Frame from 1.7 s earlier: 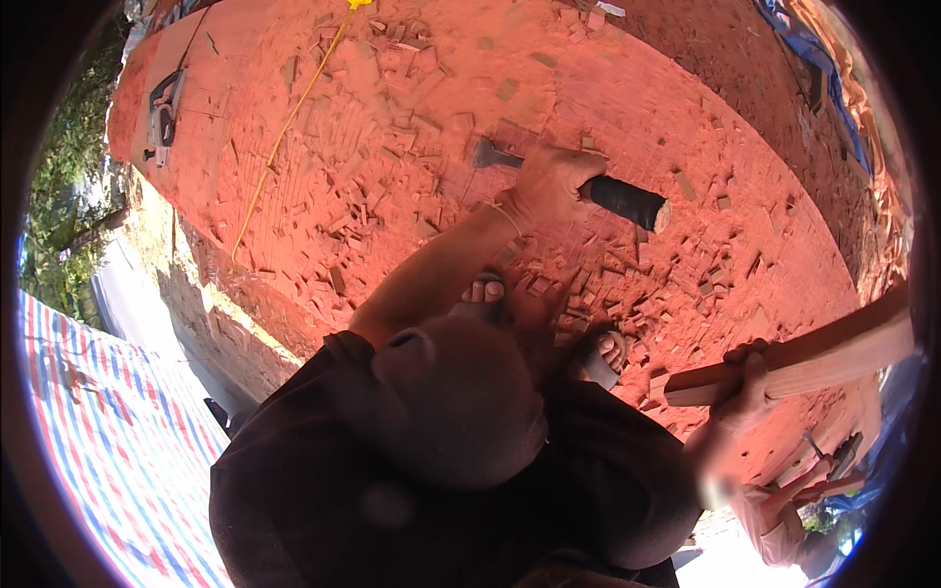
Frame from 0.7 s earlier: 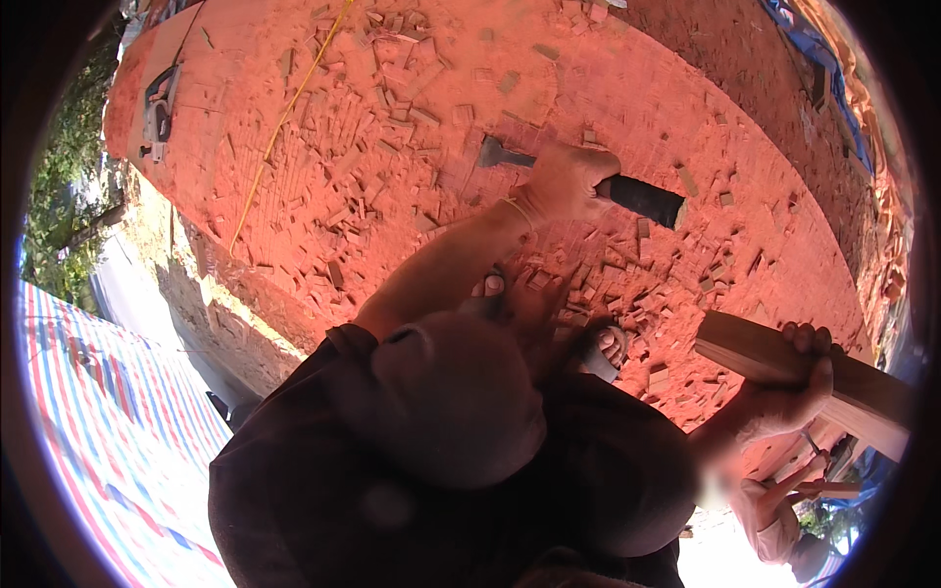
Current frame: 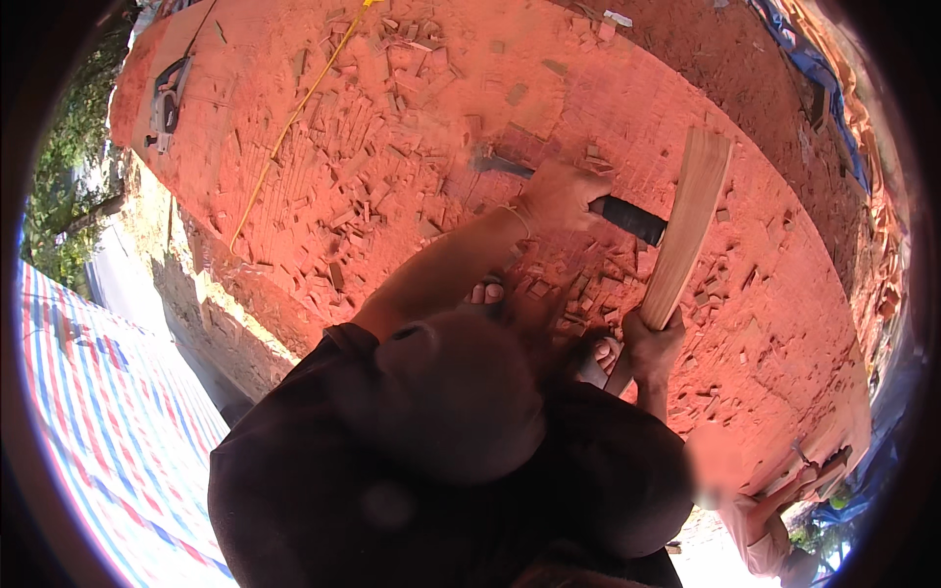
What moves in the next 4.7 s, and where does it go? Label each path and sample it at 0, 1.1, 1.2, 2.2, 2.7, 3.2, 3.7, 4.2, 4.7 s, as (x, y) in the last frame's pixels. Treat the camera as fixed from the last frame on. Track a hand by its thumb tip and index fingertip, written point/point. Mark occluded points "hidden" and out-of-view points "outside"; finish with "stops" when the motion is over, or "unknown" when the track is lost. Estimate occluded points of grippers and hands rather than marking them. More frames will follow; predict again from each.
chisel with black-wrapped handle: (585, 198) (574, 178) (572, 176) (562, 172) (552, 171) (422, 191) (566, 242) (483, 156) (305, 213)
wooden striking club: (673, 265) (800, 344) (758, 275) (827, 344) (830, 343) (612, 265) (656, 306) (661, 306) (664, 305)
left hand: (604, 202)/(589, 190) (590, 185)/(580, 175) (590, 185)/(577, 173) (584, 182)/(575, 167) (564, 184)/(561, 172) (454, 203)/(441, 186) (587, 249)/(585, 232) (517, 154)/(502, 150) (314, 189)/(324, 194)
right hand: (637, 310)/(648, 308) (794, 313)/(797, 284) (723, 290)/(734, 269) (814, 306)/(808, 293) (812, 320)/(805, 312) (597, 332)/(608, 320) (618, 357)/(623, 338) (625, 347)/(629, 327) (626, 344)/(629, 326)

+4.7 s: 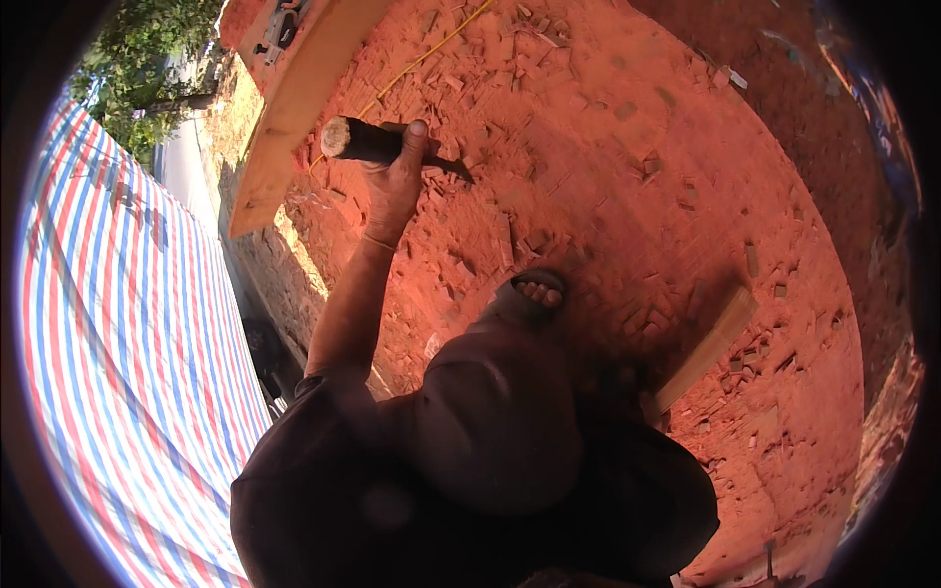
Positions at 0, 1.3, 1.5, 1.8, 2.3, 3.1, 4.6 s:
chisel with black-wrapped handle: (401, 148) (351, 176) (353, 203) (420, 162) (499, 171) (461, 157) (534, 149)
wooden striking club: (700, 360) (696, 351) (691, 347) (682, 341) (721, 370) stops
left hand: (418, 129)/(424, 138) (373, 160)/(370, 170) (377, 190)/(367, 202) (453, 151)/(441, 166) (534, 168)/(520, 169) (501, 131)/(487, 147) (564, 128)/(548, 141)

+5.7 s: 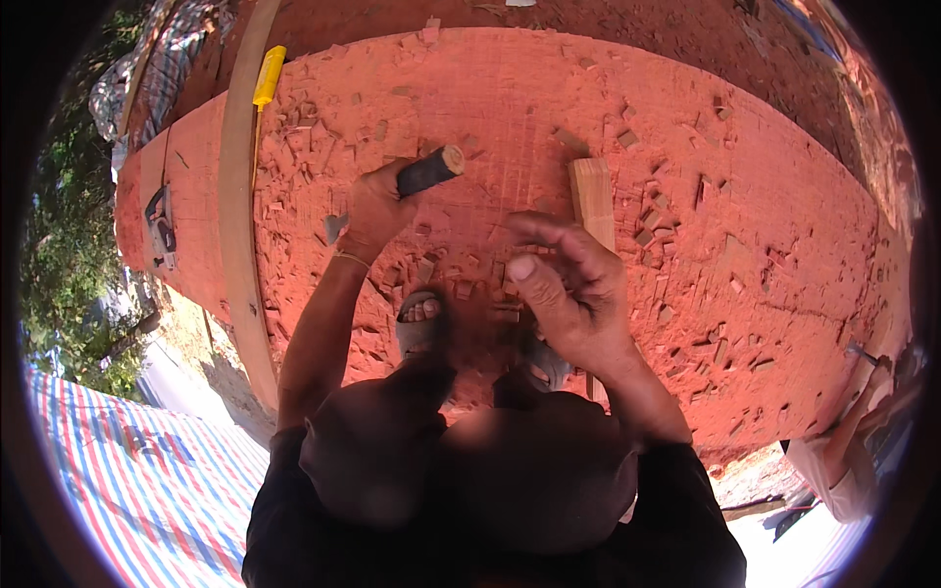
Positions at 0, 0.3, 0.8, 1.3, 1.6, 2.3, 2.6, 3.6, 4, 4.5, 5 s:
chisel with black-wrapped handle: (394, 185) (475, 156) (383, 17) outside outside (460, 131) (559, 149) (509, 137) (510, 137) (499, 131) (493, 122)
wooden striking club: (595, 250) (595, 250) (594, 252) (591, 250) (584, 249) (533, 245) (578, 274) (693, 324) (802, 423) (558, 248) (685, 290)
left hand: (424, 182)/(419, 165) (509, 152)/(487, 142) outside/(415, 4) outside outside (503, 132)/(482, 124) (593, 163)/(570, 147) (532, 148)/(526, 131) (533, 148)/(530, 133) (528, 131)/(517, 124) (527, 130)/(515, 123)
right hand: (527, 287)/(525, 247) (616, 348)/(634, 329) (591, 357)/(633, 346) (595, 363)/(618, 370) (583, 363)/(607, 358) (552, 361)/(564, 341) (578, 367)/(594, 351) (625, 374)/(655, 343) (784, 399)/(818, 354) (570, 299)/(583, 289) (654, 333)/(629, 294)

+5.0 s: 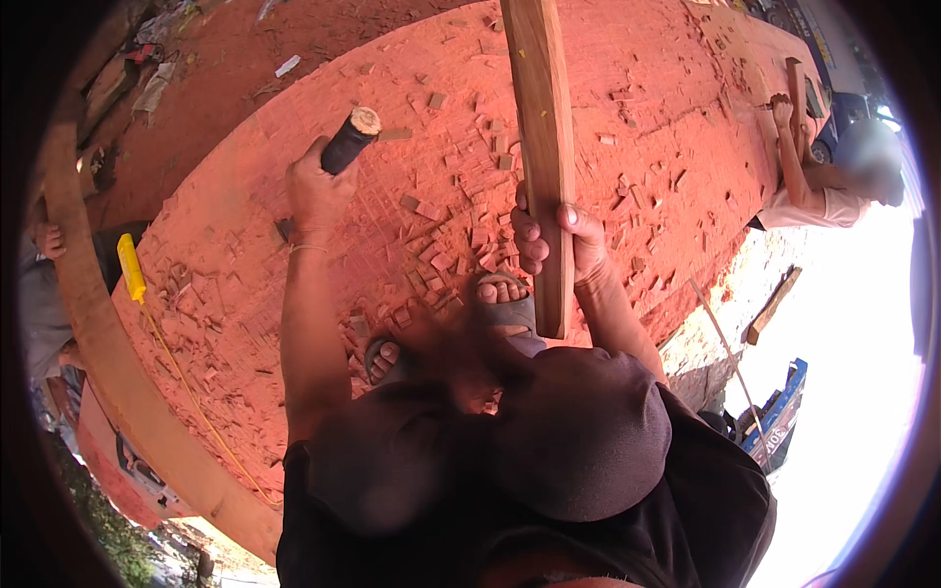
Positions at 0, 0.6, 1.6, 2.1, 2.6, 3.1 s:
wooden striking club: (547, 147) (499, 224) (479, 116) (625, 113) (640, 74) (472, 163)
right hand: (564, 212)/(522, 205) (509, 268)/(499, 262) (496, 215)/(500, 192) (605, 178)/(569, 144) (594, 179)/(588, 130) (481, 212)/(495, 205)

